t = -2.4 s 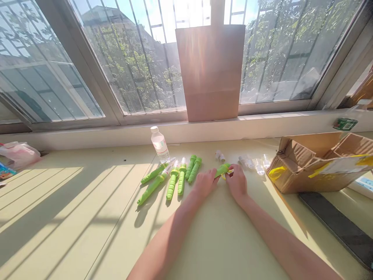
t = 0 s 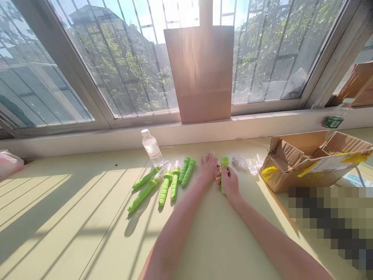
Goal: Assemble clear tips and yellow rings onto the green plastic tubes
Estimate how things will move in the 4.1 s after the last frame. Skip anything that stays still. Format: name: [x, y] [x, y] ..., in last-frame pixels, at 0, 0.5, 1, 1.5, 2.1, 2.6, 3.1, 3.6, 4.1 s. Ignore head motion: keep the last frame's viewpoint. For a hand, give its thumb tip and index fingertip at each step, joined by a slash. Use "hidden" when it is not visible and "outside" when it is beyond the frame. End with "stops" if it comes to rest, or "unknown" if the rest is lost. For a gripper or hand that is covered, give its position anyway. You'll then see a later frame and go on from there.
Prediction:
green ribbed plastic tube: [224, 174] [224, 174] [222, 174] [221, 174] [215, 172] stops
small translucent white tip: [212, 156] [212, 159] [206, 159] [204, 157] [202, 155] [205, 153] [207, 158] stops
left hand: [217, 166]/[217, 160] [218, 172]/[216, 166] [210, 157]/[210, 159] [210, 154]/[210, 155] [209, 153]/[208, 150] [211, 154]/[206, 148] stops
right hand: [222, 166]/[220, 172] [222, 166]/[221, 173] [220, 167]/[219, 173] [218, 168]/[218, 175] [211, 172]/[214, 179] stops

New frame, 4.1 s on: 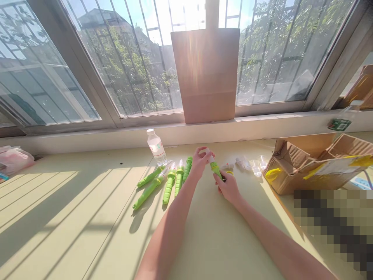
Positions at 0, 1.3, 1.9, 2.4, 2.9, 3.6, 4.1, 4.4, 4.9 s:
green ribbed plastic tube: [218, 173] [231, 171] [253, 167] [245, 168] [218, 169] [217, 170] [217, 170] [216, 168] [213, 172]
small translucent white tip: [211, 158] [232, 154] [255, 152] [246, 152] [211, 154] [212, 157] [211, 156] hidden hidden
clear plastic cap: [246, 166] [246, 166] [236, 157] [227, 150] [201, 146] [211, 153] [209, 151] [207, 148] [205, 148]
left hand: [214, 152]/[207, 149] [223, 154]/[224, 157] [245, 166]/[247, 156] [233, 150]/[229, 146] [193, 135]/[199, 144] [215, 147]/[212, 148] [212, 150]/[208, 145] [214, 149]/[206, 144] [216, 142]/[207, 147]
right hand: [214, 174]/[217, 180] [222, 169]/[225, 174] [246, 163]/[247, 167] [239, 165]/[241, 169] [213, 169]/[216, 174] [214, 171]/[218, 171] [213, 170]/[218, 171] [214, 169]/[214, 168] [211, 173]/[210, 175]

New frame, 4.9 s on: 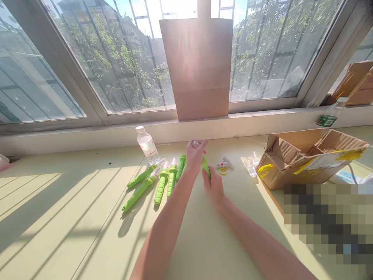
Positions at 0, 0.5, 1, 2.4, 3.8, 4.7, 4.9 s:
green ribbed plastic tube: [206, 170] [206, 168] [207, 169] [206, 170] [206, 170] [201, 173] [199, 175]
left hand: [209, 139]/[200, 144] [204, 140]/[201, 145] [207, 141]/[203, 146] [204, 138]/[203, 148] [207, 140]/[199, 152] [207, 144]/[202, 141] [206, 147]/[204, 142]
right hand: [204, 170]/[203, 173] [204, 171]/[205, 168] [203, 170]/[206, 175] [204, 173]/[208, 178] [204, 174]/[207, 179] [196, 181]/[204, 183] [192, 184]/[200, 187]

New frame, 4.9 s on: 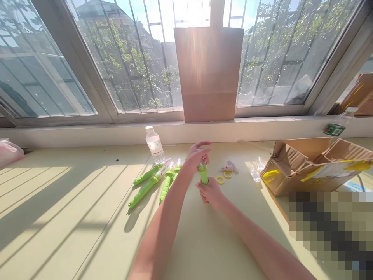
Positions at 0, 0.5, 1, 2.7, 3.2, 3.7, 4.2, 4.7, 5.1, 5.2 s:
green ribbed plastic tube: [204, 177] [210, 179] [192, 176] [176, 182] stops
green ribbed plastic tube: [189, 178] [189, 178] [189, 178] [198, 165] [208, 171] [206, 176] [205, 178] [206, 176] [210, 174] [208, 174]
clear plastic cap: [202, 152] [212, 158] [191, 151] [183, 163] stops
left hand: [214, 149]/[210, 145] [220, 169]/[219, 158] [200, 158]/[193, 154] [203, 170]/[197, 169] [207, 177]/[206, 173] [202, 169]/[204, 167] [195, 168]/[195, 162] [204, 172]/[201, 163] [208, 180]/[211, 173] [206, 180]/[209, 173]
right hand: [197, 186]/[205, 189] [199, 179]/[206, 186] [197, 178]/[197, 179] [217, 177]/[216, 175] [224, 171]/[219, 169] [224, 172]/[218, 170] stops

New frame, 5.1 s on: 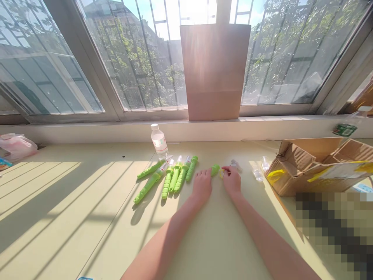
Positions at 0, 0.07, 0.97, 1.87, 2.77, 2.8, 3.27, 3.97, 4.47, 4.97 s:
left hand: [211, 178]/[214, 171] [209, 178]/[212, 171] [206, 176]/[205, 177] [205, 177]/[205, 174] [205, 176]/[206, 172] [204, 176]/[206, 172] [201, 176]/[205, 171] [203, 177]/[205, 170] [211, 178]/[209, 176] [211, 177]/[207, 175]
right hand: [226, 171]/[221, 169] [224, 172]/[220, 170] [222, 171]/[218, 169] [219, 168]/[216, 166] [220, 166]/[217, 165] [220, 166]/[217, 166] [216, 169]/[220, 168] [212, 172]/[221, 170] stops

